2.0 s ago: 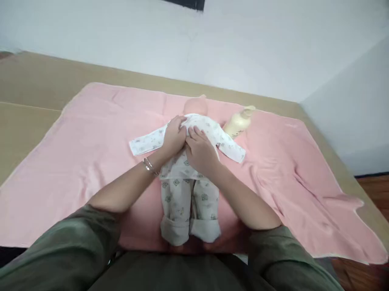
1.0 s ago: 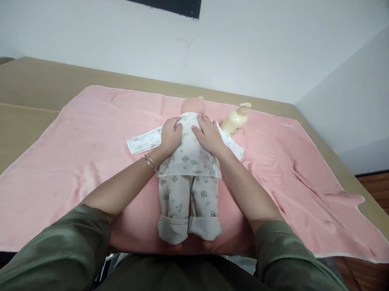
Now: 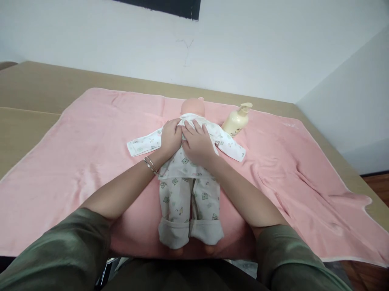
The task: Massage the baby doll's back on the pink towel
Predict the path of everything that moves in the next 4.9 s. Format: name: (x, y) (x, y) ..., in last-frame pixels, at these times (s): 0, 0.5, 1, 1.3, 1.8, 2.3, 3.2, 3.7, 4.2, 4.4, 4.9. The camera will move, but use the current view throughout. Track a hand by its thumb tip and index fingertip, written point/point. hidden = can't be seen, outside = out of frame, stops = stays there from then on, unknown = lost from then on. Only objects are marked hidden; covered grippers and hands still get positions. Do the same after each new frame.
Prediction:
left hand: (178, 126)/(184, 121) (179, 126)/(184, 121) (190, 131)/(191, 118) (187, 123)/(185, 115) (189, 127)/(187, 120) (193, 137)/(190, 125) (190, 127)/(189, 130) (190, 125)/(187, 121) (188, 126)/(189, 126) (188, 125)/(188, 122) (187, 124)/(187, 125)
right hand: (184, 139)/(179, 126) (184, 139)/(184, 125) (197, 125)/(202, 116) (189, 135)/(191, 122) (194, 131)/(200, 122) (199, 124)/(203, 116) (195, 129)/(201, 131) (196, 125)/(198, 125) (195, 130)/(200, 122) (195, 130)/(196, 122) (195, 132)/(196, 133)

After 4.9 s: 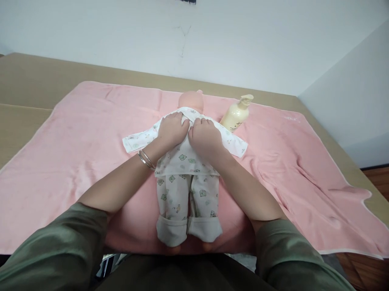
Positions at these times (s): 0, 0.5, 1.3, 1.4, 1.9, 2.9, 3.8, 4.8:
left hand: (185, 119)/(185, 120) (184, 121)/(187, 121) (183, 119)/(185, 121) (184, 120)/(186, 118) (184, 119)/(185, 116) (189, 128)/(193, 125) (185, 119)/(186, 120) (189, 126)/(190, 121)
right hand: (194, 127)/(195, 128) (192, 126)/(198, 116) (191, 129)/(189, 117) (192, 123)/(193, 113) (192, 123)/(196, 112) (194, 122)/(198, 113) (190, 128)/(193, 117) (194, 121)/(197, 111)

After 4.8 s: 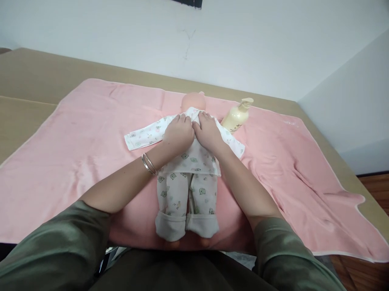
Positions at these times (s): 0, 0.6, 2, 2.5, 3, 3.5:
left hand: (190, 126)/(191, 122) (192, 132)/(191, 124) (185, 119)/(186, 113) stops
right hand: (195, 121)/(198, 112) (195, 120)/(195, 116) (192, 122)/(190, 113) (195, 119)/(192, 109) (191, 123)/(189, 110) (191, 124)/(190, 113)

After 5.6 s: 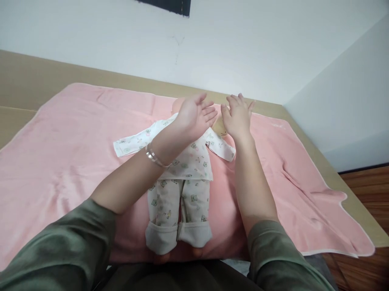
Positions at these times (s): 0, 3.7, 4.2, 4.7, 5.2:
left hand: (205, 93)/(210, 96) (185, 128)/(191, 87) (167, 92)/(177, 91) (174, 120)/(180, 122) (172, 120)/(178, 118)

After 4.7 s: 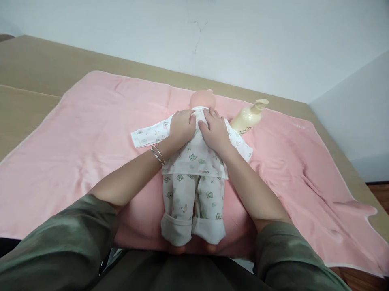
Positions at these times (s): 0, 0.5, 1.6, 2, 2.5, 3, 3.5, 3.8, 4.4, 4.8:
left hand: (192, 115)/(196, 117) (190, 115)/(195, 113) (191, 115)/(196, 115) (199, 124)/(201, 114) (199, 129)/(197, 116) (194, 118)/(195, 113) stops
right hand: (201, 120)/(202, 109) (201, 125)/(198, 113) (197, 127)/(198, 113) (203, 126)/(204, 112) (205, 120)/(209, 108) (200, 128)/(197, 114) (201, 131)/(202, 117) (201, 122)/(201, 110) stops

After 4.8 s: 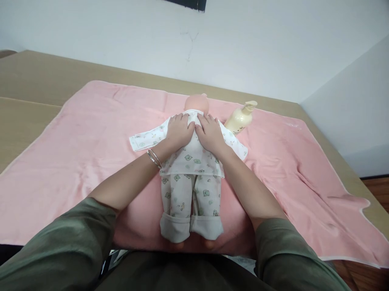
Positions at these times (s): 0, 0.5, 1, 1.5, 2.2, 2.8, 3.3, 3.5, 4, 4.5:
left hand: (190, 121)/(190, 117) (191, 123)/(192, 119) (189, 121)/(189, 121) (189, 119)/(194, 116) (192, 120)/(189, 119) (192, 119)/(190, 120) (190, 121)/(192, 117) (190, 121)/(191, 116) (190, 122)/(192, 122) (195, 128)/(195, 120)
right hand: (197, 124)/(196, 114) (199, 121)/(201, 113) (195, 127)/(196, 116) (193, 133)/(195, 122) (196, 127)/(200, 117) (198, 125)/(200, 115) (197, 123)/(199, 112) (197, 124)/(198, 113) (198, 125)/(202, 114) (199, 122)/(201, 115)

